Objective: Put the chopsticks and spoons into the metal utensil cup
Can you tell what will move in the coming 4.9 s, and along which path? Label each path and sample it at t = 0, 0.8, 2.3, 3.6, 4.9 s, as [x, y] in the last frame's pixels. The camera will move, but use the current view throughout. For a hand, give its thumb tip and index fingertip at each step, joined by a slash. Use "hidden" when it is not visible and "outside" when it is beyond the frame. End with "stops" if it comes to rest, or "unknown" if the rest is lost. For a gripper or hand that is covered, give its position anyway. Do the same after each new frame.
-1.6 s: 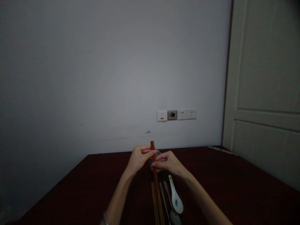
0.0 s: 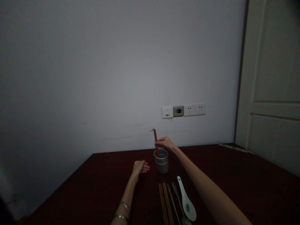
pair of light brown wooden chopsticks: [164, 211] [164, 211] [164, 211] [165, 224] [161, 205]
left hand: [145, 160]/[148, 165] [145, 160]/[148, 165] [146, 161]/[148, 165] [166, 191]/[159, 197] [161, 163]/[158, 168]
right hand: [155, 143]/[156, 144] [155, 145]/[156, 144] [188, 172]/[186, 167] [188, 173]/[186, 168] [189, 163]/[186, 160]

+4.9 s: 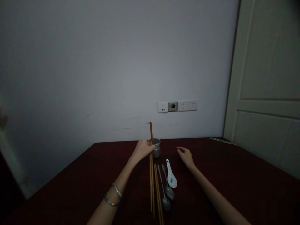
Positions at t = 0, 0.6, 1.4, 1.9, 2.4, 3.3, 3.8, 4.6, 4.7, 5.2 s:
pair of light brown wooden chopsticks: [152, 182] [155, 165] [160, 159] stops
left hand: [152, 146]/[150, 151] [154, 138]/[153, 140] [159, 137]/[158, 135] [158, 135]/[157, 136] [158, 137]/[159, 135] [163, 142]/[163, 140] [160, 140]/[162, 139] [158, 137]/[157, 139] stops
right hand: [177, 149]/[175, 148] [151, 152]/[149, 154] [157, 152]/[154, 152] [156, 152]/[152, 151] [160, 135]/[157, 130] [159, 135]/[157, 134] [164, 134]/[161, 126] [154, 149]/[151, 153] stops

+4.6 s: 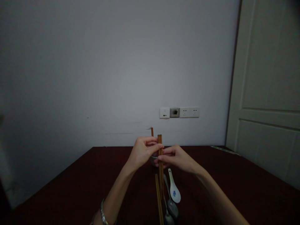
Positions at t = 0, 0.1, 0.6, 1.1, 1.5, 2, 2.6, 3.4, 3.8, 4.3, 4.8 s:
pair of light brown wooden chopsticks: [161, 167] [161, 167] [162, 168] [162, 169] [162, 169] [160, 167] [160, 167] [160, 163] [162, 156] [158, 129] [156, 139]
left hand: [163, 145]/[162, 147] [163, 145]/[162, 147] [164, 146]/[163, 147] [164, 146]/[163, 147] [164, 145]/[163, 148] [161, 143]/[160, 145] [161, 143]/[160, 143] [135, 152]/[138, 155] [136, 153]/[139, 158] stops
right hand: [159, 158]/[155, 162] [159, 159]/[155, 162] [160, 159]/[156, 163] [160, 159]/[156, 164] [160, 159]/[157, 164] [158, 157]/[157, 160] [157, 157]/[156, 159] [158, 154]/[157, 156] [161, 145]/[160, 147] [157, 123]/[157, 123] [154, 132]/[155, 133]

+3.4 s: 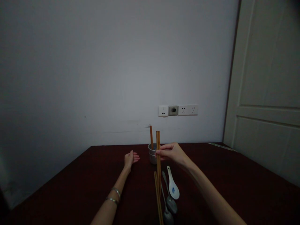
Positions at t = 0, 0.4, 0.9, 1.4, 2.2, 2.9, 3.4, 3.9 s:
pair of light brown wooden chopsticks: [158, 161] [161, 154] [156, 127] [155, 137] [154, 141] stops
right hand: [157, 152]/[156, 154] [160, 143]/[159, 145] [155, 121]/[156, 121] [153, 131]/[154, 131] [152, 135]/[153, 136] [152, 136]/[153, 137] [152, 139]/[153, 139] [152, 140]/[153, 140]

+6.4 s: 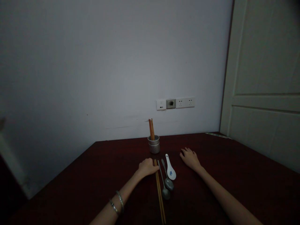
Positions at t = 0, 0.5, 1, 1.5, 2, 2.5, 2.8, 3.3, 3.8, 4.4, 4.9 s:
pair of light brown wooden chopsticks: [159, 190] [159, 190] [157, 189] [159, 165] [157, 160] [160, 153] [162, 153] [160, 152] stops
left hand: [157, 166]/[153, 168] [158, 165]/[155, 166] [157, 161]/[155, 161] [158, 136]/[155, 138] [156, 135]/[155, 136] [160, 134]/[159, 135] [162, 133]/[160, 132] [160, 132]/[157, 131] stops
right hand: [181, 153]/[182, 150] [181, 153]/[182, 150] [181, 154]/[182, 150] [182, 154]/[182, 150] [158, 149]/[152, 145] [158, 148]/[155, 151] [160, 147]/[156, 149] [158, 146]/[154, 144] [157, 143]/[152, 143] [157, 144]/[153, 146] [157, 144]/[154, 147]

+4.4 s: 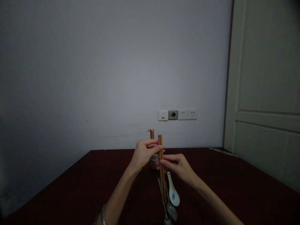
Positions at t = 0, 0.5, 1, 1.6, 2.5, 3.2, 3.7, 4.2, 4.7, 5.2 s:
pair of light brown wooden chopsticks: [162, 170] [162, 170] [162, 170] [163, 172] [162, 175] [161, 177] [162, 178] [162, 177] [154, 168] [154, 169]
left hand: [165, 147]/[162, 145] [165, 147]/[163, 146] [165, 147]/[163, 146] [165, 148]/[166, 144] [164, 150]/[167, 150] [165, 151]/[166, 150] [164, 151]/[166, 149] [164, 151]/[166, 149] [155, 143]/[155, 143] [155, 144]/[155, 144]
right hand: [162, 161]/[156, 164] [162, 162]/[157, 164] [162, 163]/[157, 162] [165, 142]/[161, 131] [162, 143]/[158, 140] [162, 144]/[159, 139] [162, 144]/[158, 135] [163, 143]/[158, 137] [159, 165]/[153, 163] [151, 162]/[148, 163]

